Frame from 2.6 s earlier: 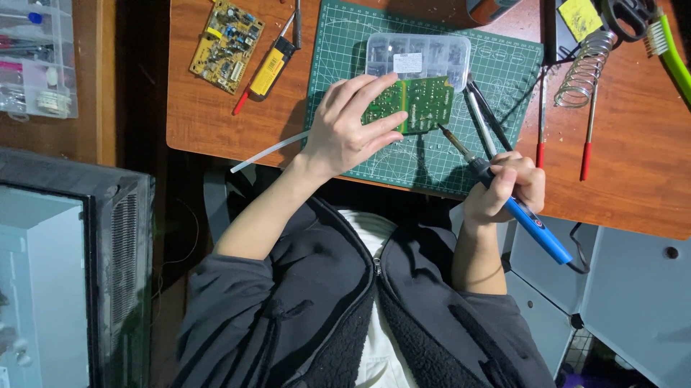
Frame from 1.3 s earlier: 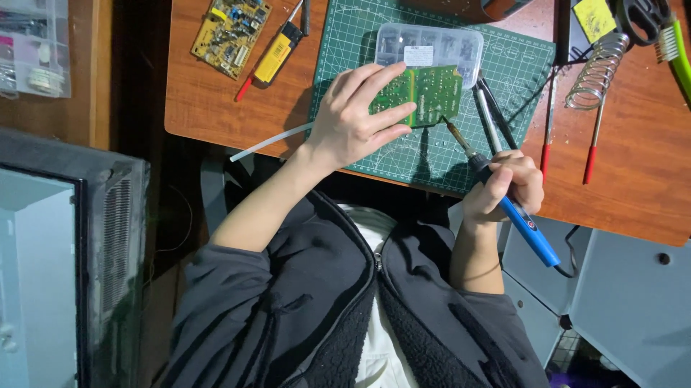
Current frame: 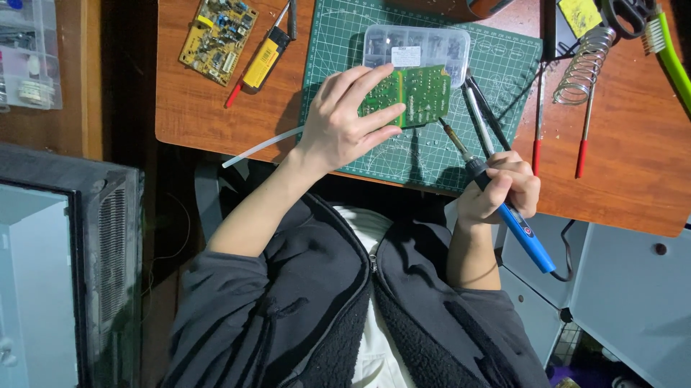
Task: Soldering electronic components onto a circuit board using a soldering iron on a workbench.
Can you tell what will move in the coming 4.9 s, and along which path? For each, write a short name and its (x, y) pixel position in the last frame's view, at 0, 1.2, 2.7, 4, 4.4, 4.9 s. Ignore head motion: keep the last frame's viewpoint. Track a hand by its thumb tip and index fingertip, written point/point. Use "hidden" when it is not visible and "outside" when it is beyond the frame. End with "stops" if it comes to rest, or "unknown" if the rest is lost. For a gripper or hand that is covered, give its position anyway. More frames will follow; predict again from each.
right hand: (508, 172)/(495, 183) (496, 173)/(483, 180) (499, 169)/(488, 177) (490, 168)/(483, 176) stops

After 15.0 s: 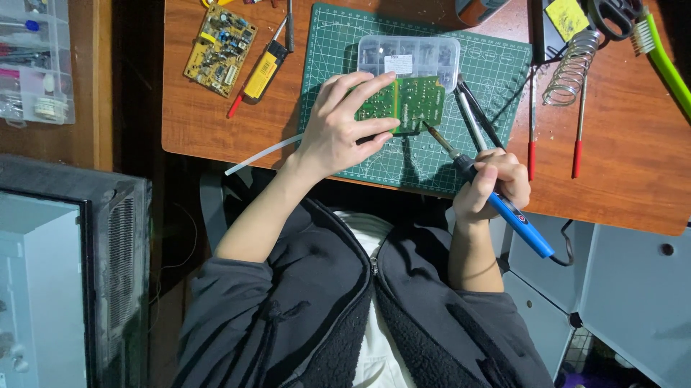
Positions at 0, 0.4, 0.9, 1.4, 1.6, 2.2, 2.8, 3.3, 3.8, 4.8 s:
right hand: (492, 165)/(483, 176) (495, 166)/(484, 176) (501, 171)/(487, 174) (503, 171)/(485, 176) (500, 167)/(488, 178) (494, 162)/(483, 174) (497, 166)/(486, 177) (498, 167)/(487, 178) (499, 170)/(488, 180) (473, 172)/(470, 191)

